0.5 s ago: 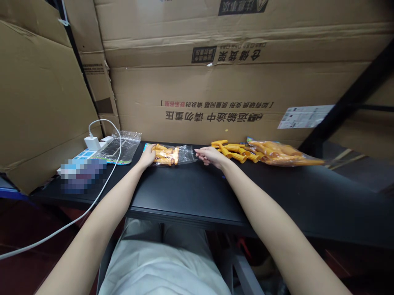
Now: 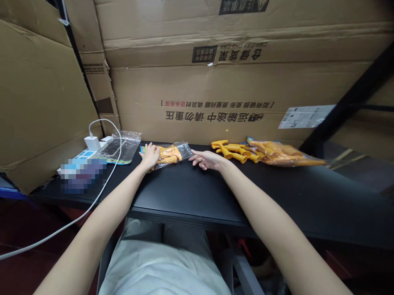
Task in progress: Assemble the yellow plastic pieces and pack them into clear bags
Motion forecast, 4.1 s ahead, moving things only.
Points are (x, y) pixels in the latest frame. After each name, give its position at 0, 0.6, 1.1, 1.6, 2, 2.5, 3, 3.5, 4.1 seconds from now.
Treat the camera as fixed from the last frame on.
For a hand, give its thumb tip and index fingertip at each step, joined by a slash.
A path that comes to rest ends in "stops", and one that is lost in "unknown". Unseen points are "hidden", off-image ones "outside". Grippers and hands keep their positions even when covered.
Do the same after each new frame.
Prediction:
clear bag of yellow plastic pieces: (166, 155) (166, 157) (179, 173) (177, 169) stops
left hand: (157, 148)/(160, 150) (156, 146)/(160, 149) (161, 149)/(162, 153) (163, 150)/(161, 152) (165, 153)/(165, 151) (165, 153)/(166, 150) (160, 155)/(164, 155) (159, 154)/(164, 156) (162, 148)/(166, 152)
right hand: (190, 150)/(190, 160) (188, 156)/(185, 159) (191, 153)/(193, 154) (191, 150)/(192, 153) (188, 154)/(190, 152) (192, 155)/(191, 152) (193, 155)/(193, 154) (196, 157)/(192, 161) (183, 150)/(186, 152)

